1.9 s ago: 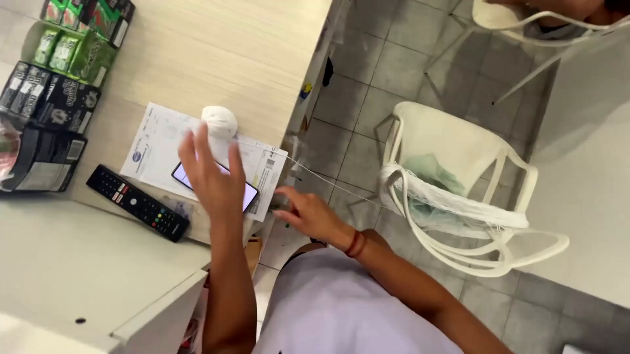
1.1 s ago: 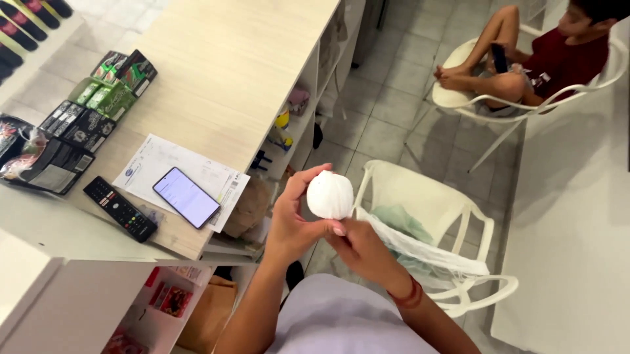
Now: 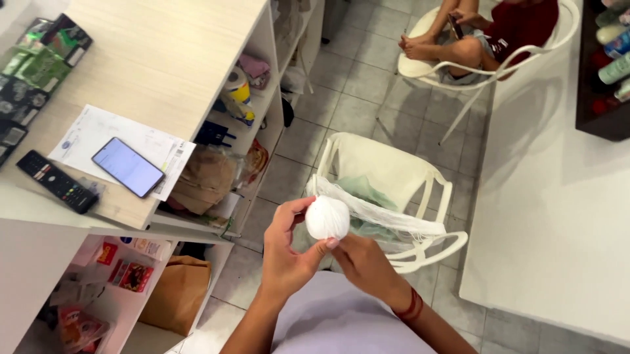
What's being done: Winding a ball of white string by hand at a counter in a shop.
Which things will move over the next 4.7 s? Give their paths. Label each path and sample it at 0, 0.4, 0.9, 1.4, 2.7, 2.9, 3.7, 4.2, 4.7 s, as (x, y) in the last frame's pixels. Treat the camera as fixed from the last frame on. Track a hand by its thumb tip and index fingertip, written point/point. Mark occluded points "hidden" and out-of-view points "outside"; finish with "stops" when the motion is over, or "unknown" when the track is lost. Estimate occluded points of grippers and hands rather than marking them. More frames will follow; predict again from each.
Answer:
ball of white string: (328, 219) (273, 206) (292, 228) (246, 164) (236, 145) (235, 129) (262, 139) (358, 195) (485, 176)
left hand: (336, 238)/(314, 200) (282, 220)/(257, 193) (297, 252)/(289, 208) (255, 182)/(234, 152) (231, 169)/(229, 128) (237, 153)/(230, 109) (262, 160)/(260, 121) (345, 210)/(370, 179) (486, 198)/(484, 157)
right hand: (331, 246)/(325, 244) (307, 288)/(320, 286) (291, 178)/(291, 184) (263, 210)/(273, 213) (261, 157)/(263, 155) (251, 182)/(256, 186) (269, 182)/(276, 188) (381, 171)/(379, 177) (469, 224)/(469, 231)

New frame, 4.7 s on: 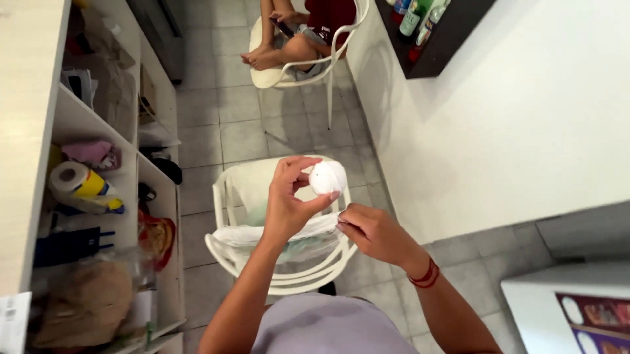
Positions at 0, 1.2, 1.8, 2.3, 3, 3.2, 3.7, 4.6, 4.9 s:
ball of white string: (328, 178) (376, 191) (394, 268) (288, 268) (134, 351) outside outside (128, 276) (220, 241)
left hand: (338, 197)/(319, 161) (380, 205)/(367, 185) (392, 289)/(388, 254) (290, 286)/(280, 262) outside/(118, 351) outside outside (146, 288)/(96, 282) (231, 255)/(204, 236)
right hand: (339, 225)/(343, 230) (414, 237)/(421, 248) (376, 236)/(380, 240) (317, 310)/(325, 312) outside outside outside (185, 270)/(197, 267) (257, 259)/(259, 258)

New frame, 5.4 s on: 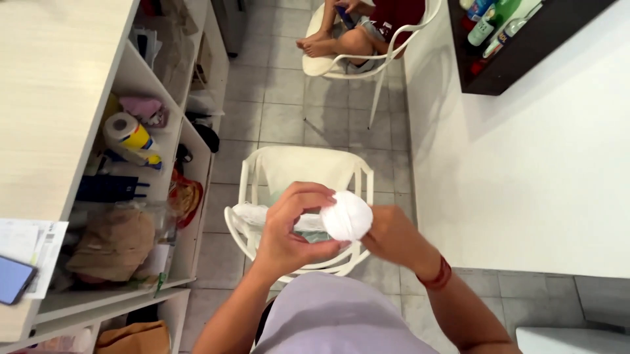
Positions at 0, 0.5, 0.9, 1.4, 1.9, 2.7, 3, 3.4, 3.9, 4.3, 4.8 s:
ball of white string: (346, 216) (385, 230) (370, 198) (400, 233) (401, 235) (406, 193) (403, 208) (374, 251) (248, 336) (213, 343) outside
left hand: (351, 238)/(333, 204) (381, 247)/(384, 217) (374, 215)/(359, 191) (396, 254)/(389, 212) (403, 255)/(398, 217) (406, 219)/(389, 170) (402, 232)/(388, 189) (367, 290)/(358, 222) outside/(236, 308) outside/(199, 325) outside/(150, 343)
right hand: (352, 227)/(357, 225) (393, 183)/(391, 190) (379, 250)/(384, 247) (395, 206)/(392, 214) (397, 195)/(394, 203) (399, 176)/(400, 192) (408, 233)/(409, 244) (381, 296)/(389, 307) (365, 299)/(363, 285) (221, 352)/(233, 318) (171, 349)/(186, 338)

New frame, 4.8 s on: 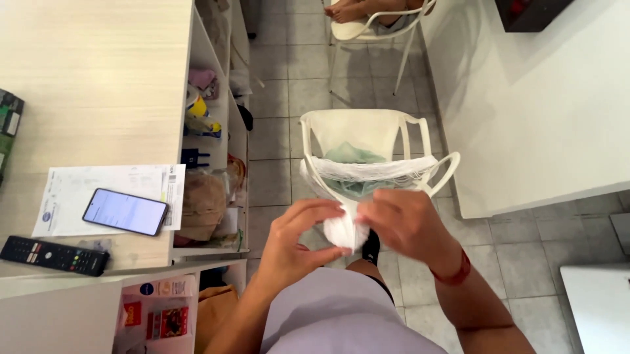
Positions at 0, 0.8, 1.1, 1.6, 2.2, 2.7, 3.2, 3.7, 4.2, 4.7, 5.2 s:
ball of white string: (345, 228) (333, 207) (345, 226) (330, 200) (264, 172) (284, 157) (289, 66) (304, 74) (487, 111) (505, 93) (505, 105)
left hand: (351, 247)/(341, 212) (338, 227)/(324, 198) (344, 251)/(335, 213) (334, 220)/(325, 194) (271, 184)/(253, 163) (295, 182)/(253, 151) (307, 77)/(275, 74) (313, 79)/(303, 67) (490, 131)/(473, 99) (511, 111)/(483, 60) (518, 131)/(500, 83)
right hand: (360, 217)/(361, 214) (349, 212)/(354, 219) (339, 187)/(344, 195) (347, 192)/(343, 196) (289, 185)/(288, 183) (287, 132)/(292, 143) (338, 123)/(343, 130) (358, 76)/(375, 79) (468, 69)/(460, 84) (530, 112)/(527, 121) (543, 93)/(540, 106)

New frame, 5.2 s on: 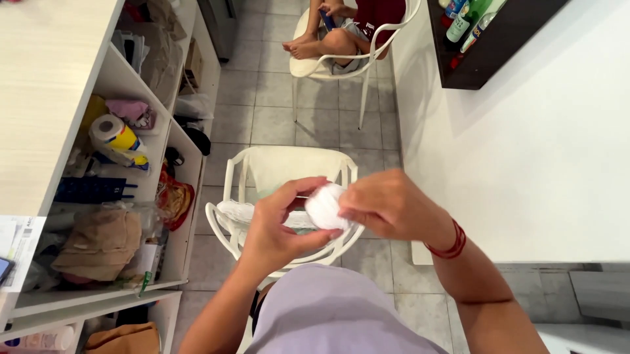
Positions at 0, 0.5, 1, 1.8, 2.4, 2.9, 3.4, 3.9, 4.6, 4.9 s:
ball of white string: (329, 206) (344, 213) (350, 221) (347, 218) (335, 204) (350, 222) (347, 208) (328, 193) (362, 219) (352, 219)
left hand: (340, 236)/(325, 182) (341, 236)/(328, 196) (351, 245)/(335, 202) (350, 243)/(341, 195) (343, 229)/(330, 182) (352, 251)/(345, 197) (356, 235)/(347, 188) (336, 215)/(321, 177) (360, 239)/(371, 200) (350, 241)/(358, 200)
right hand: (339, 210)/(349, 218) (341, 173)/(346, 187) (337, 176)/(352, 184) (327, 213)/(341, 211) (360, 207)/(360, 206) (340, 198)/(349, 205) (340, 225)/(346, 230) (347, 205)/(359, 205) (354, 172)/(361, 179) (387, 231)/(385, 235)

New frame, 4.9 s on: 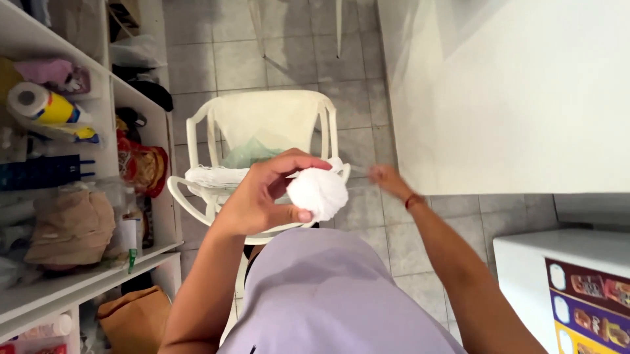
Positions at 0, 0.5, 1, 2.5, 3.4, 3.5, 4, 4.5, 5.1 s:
ball of white string: (318, 194) (293, 238) (175, 255) (15, 265) (18, 302) (20, 304) (41, 290) (44, 274) (65, 287)
left hand: (317, 220)/(324, 168) (292, 265)/(304, 213) (172, 278)/(170, 224) (19, 294)/(0, 236) (22, 323)/(12, 298) (27, 336)/(14, 297) (48, 320)/(30, 276) (49, 299)/(38, 251) (66, 312)/(63, 262)
right hand: (371, 174)/(370, 179) (330, 217)/(319, 181) (196, 265)/(186, 238) (48, 300)/(70, 297) (85, 269)/(93, 266) (83, 268)/(96, 271) (80, 275)/(100, 279) (83, 282)/(98, 291) (39, 279)/(54, 281)

